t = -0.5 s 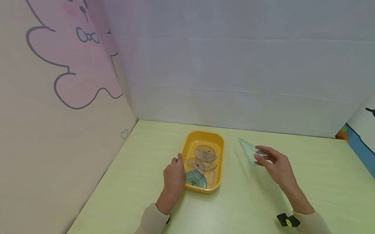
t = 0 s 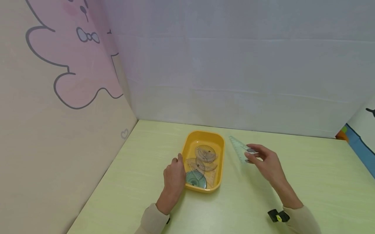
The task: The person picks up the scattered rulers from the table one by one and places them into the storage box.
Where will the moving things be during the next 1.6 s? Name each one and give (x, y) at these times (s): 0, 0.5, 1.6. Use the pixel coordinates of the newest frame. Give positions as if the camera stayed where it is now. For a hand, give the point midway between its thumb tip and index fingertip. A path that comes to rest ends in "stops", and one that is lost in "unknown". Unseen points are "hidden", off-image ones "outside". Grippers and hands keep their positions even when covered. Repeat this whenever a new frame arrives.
translucent green triangle ruler: (241, 150) (231, 148) (214, 147)
right hand: (245, 149) (234, 149) (216, 149)

